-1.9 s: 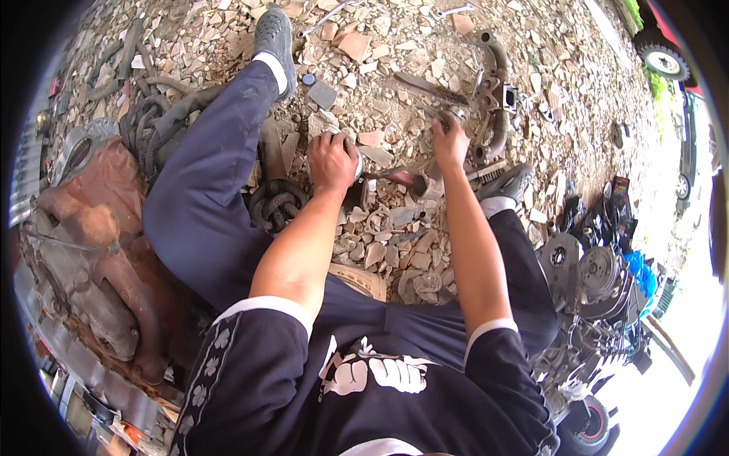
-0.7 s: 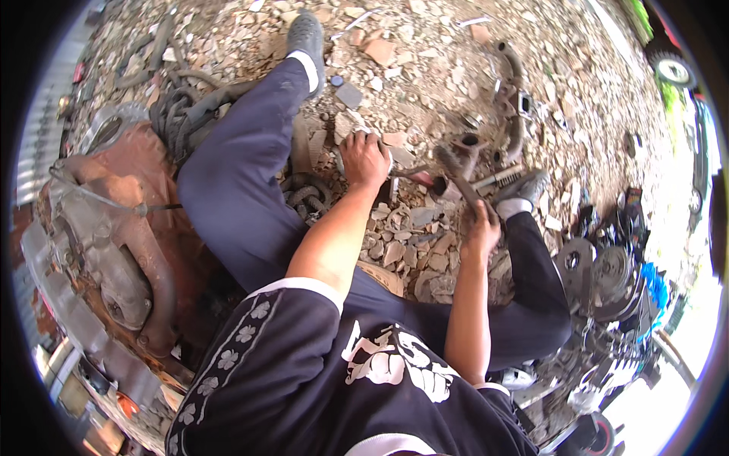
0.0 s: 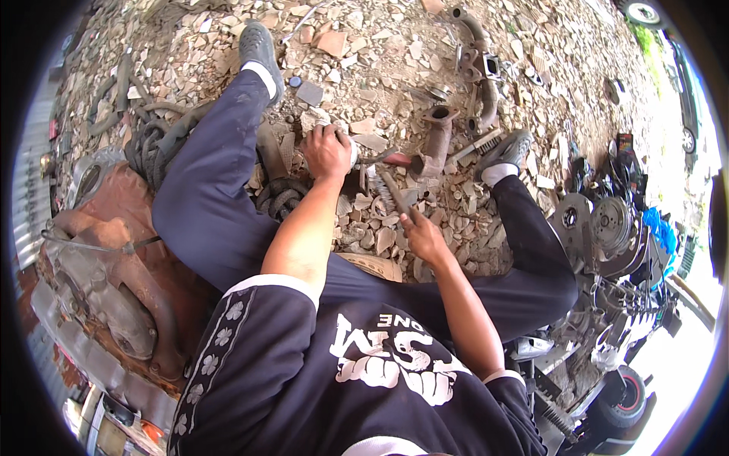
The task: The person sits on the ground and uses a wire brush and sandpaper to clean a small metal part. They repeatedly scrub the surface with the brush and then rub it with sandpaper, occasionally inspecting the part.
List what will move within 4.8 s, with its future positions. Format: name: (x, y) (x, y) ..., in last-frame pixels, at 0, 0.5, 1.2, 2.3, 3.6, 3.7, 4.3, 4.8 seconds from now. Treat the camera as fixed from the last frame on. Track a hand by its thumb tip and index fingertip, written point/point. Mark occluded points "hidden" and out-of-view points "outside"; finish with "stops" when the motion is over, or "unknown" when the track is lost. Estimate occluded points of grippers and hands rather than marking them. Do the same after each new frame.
wooden-handled wire brush: (394, 196) (384, 197) (386, 200) (386, 192) (380, 188) (381, 192) (375, 195) (384, 190)
right hand: (404, 217)/(411, 208) (386, 214)/(395, 197) (390, 228)/(398, 201) (389, 216)/(397, 193) (383, 216)/(384, 200) (386, 219)/(387, 203) (378, 233)/(385, 202) (383, 218)/(392, 191)

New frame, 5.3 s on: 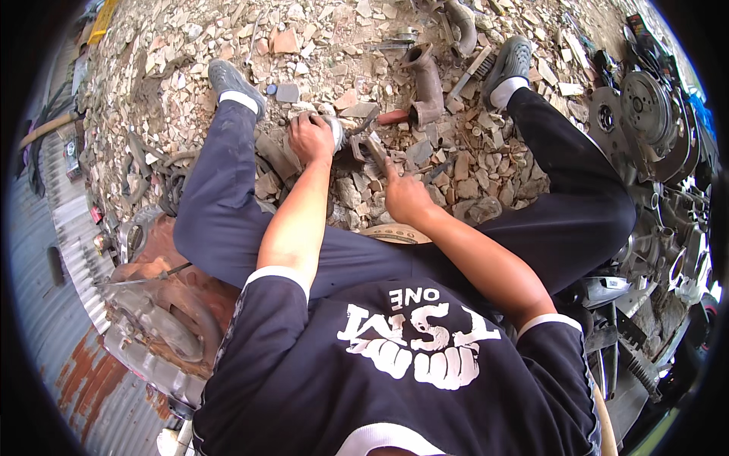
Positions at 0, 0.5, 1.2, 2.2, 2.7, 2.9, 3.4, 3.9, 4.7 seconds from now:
wooden-handled wire brush: (379, 156) (380, 151) (379, 153) (381, 153) (382, 153) (400, 165) (464, 144) (466, 161) (466, 161)
reddish folded sandpaper: (393, 116) (393, 116) (393, 116) (393, 116) (393, 116) (393, 116) (393, 116) (388, 116) (390, 131)
right hand: (395, 189)/(395, 158) (388, 182)/(393, 151) (395, 185)/(396, 151) (397, 180)/(393, 152) (399, 184)/(399, 157) (416, 182)/(413, 167) (446, 163)/(466, 143) (394, 116)/(393, 108) (390, 134)/(409, 129)

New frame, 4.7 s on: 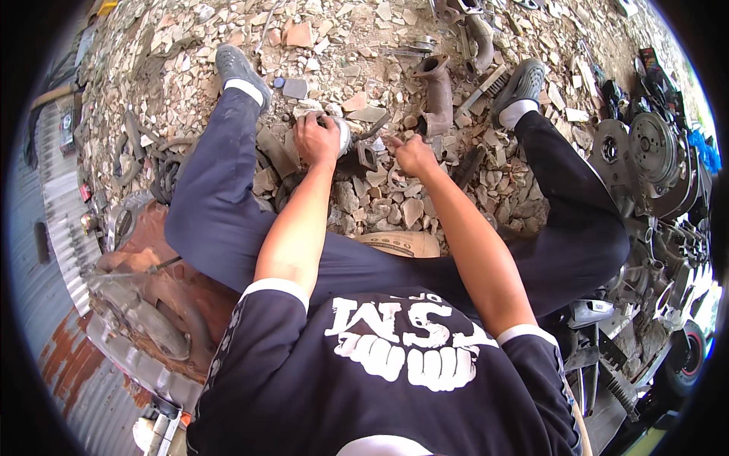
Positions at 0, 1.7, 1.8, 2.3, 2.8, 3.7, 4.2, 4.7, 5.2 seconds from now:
reddish folded sandpaper: (393, 142) (374, 163) (379, 164) (371, 168) (368, 167) (378, 168) (380, 173) (381, 165) (368, 162)
right hand: (393, 145)/(411, 141) (377, 164)/(379, 179) (380, 165)/(383, 170) (372, 166)/(377, 170) (370, 163)/(377, 178) (377, 166)/(384, 182) (380, 170)/(384, 184) (381, 165)/(387, 179) (369, 163)/(375, 179)

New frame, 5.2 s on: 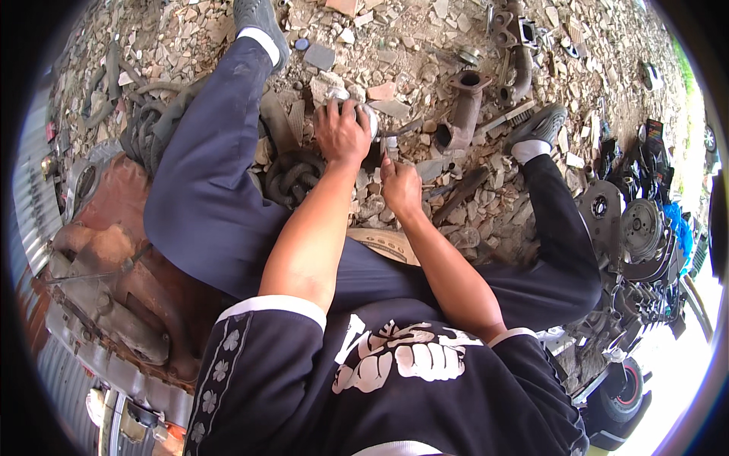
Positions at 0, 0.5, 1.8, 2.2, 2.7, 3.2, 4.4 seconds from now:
reddish folded sandpaper: (387, 160) (385, 164) hidden hidden (458, 160) (601, 132) (572, 150)
small metal turbocharger: (364, 129) (362, 131) (366, 133) (362, 133) (361, 133) (353, 127) (336, 114)
left hand: (357, 110)/(350, 107) (356, 111)/(349, 108) (358, 112)/(352, 109) (354, 109)/(348, 106) (351, 105)/(343, 100) (345, 119)/(317, 103) (339, 120)/(322, 90)
right hand: (384, 158)/(384, 176) (384, 161)/(381, 179) (387, 162)/(385, 175) (344, 195)/(349, 198) (458, 171)/(454, 160) (607, 148)/(580, 133) (578, 163)/(557, 158)

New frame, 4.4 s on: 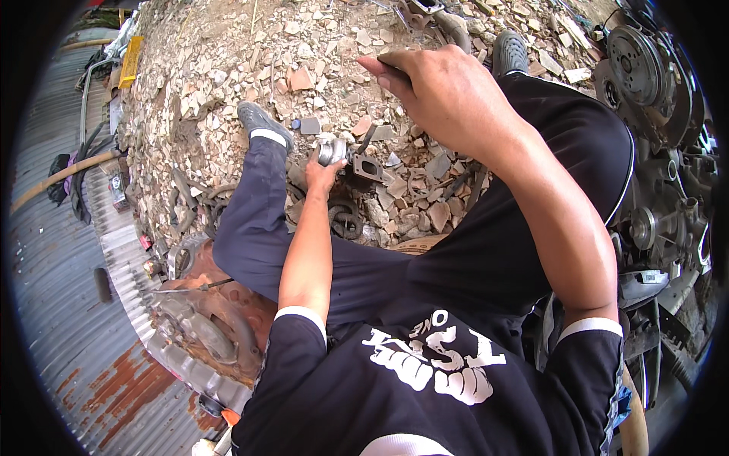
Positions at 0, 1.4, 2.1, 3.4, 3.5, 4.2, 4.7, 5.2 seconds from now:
reddish folded sandpaper: (384, 64) (390, 139) (386, 163) (380, 160) (381, 172) (378, 165) (378, 172) (372, 167)
small metal turbocharger: (342, 158) (357, 157) (357, 154) (355, 156) stops
left hand: (344, 162)/(324, 147) (343, 142)/(334, 139) stops
right hand: (380, 68)/(400, 77) (374, 141)/(391, 134) (377, 163)/(386, 159) (378, 163)/(380, 156) (376, 170)/(379, 163) (379, 170)/(377, 162) (382, 177)/(379, 168) (375, 170)/(372, 162)

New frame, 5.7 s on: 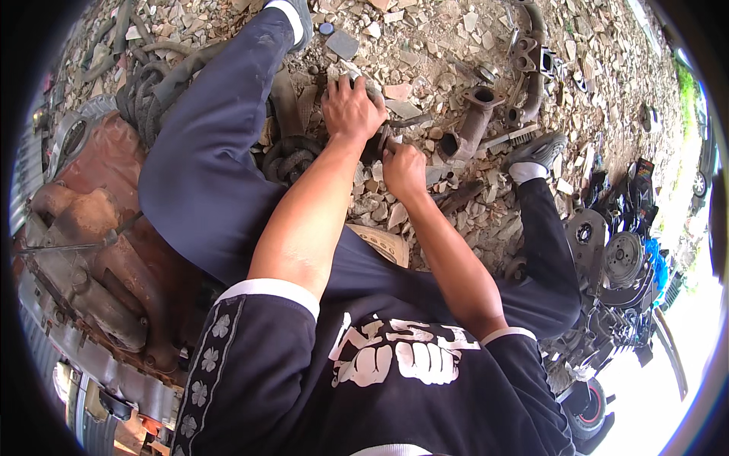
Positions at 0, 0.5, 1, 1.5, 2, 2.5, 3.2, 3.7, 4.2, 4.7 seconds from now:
reddish folded sandpaper: (390, 146) (421, 145) (397, 151) (396, 152) (390, 172) (394, 158) (386, 167) stops
right hand: (387, 154)/(386, 148) (416, 141)/(419, 138) (395, 155)/(395, 143) (392, 155)/(392, 143) (388, 173)/(389, 168) (391, 165)/(393, 152) (386, 172)/(387, 156) (386, 174)/(385, 163) (385, 176)/(384, 161) (379, 174)/(380, 164)

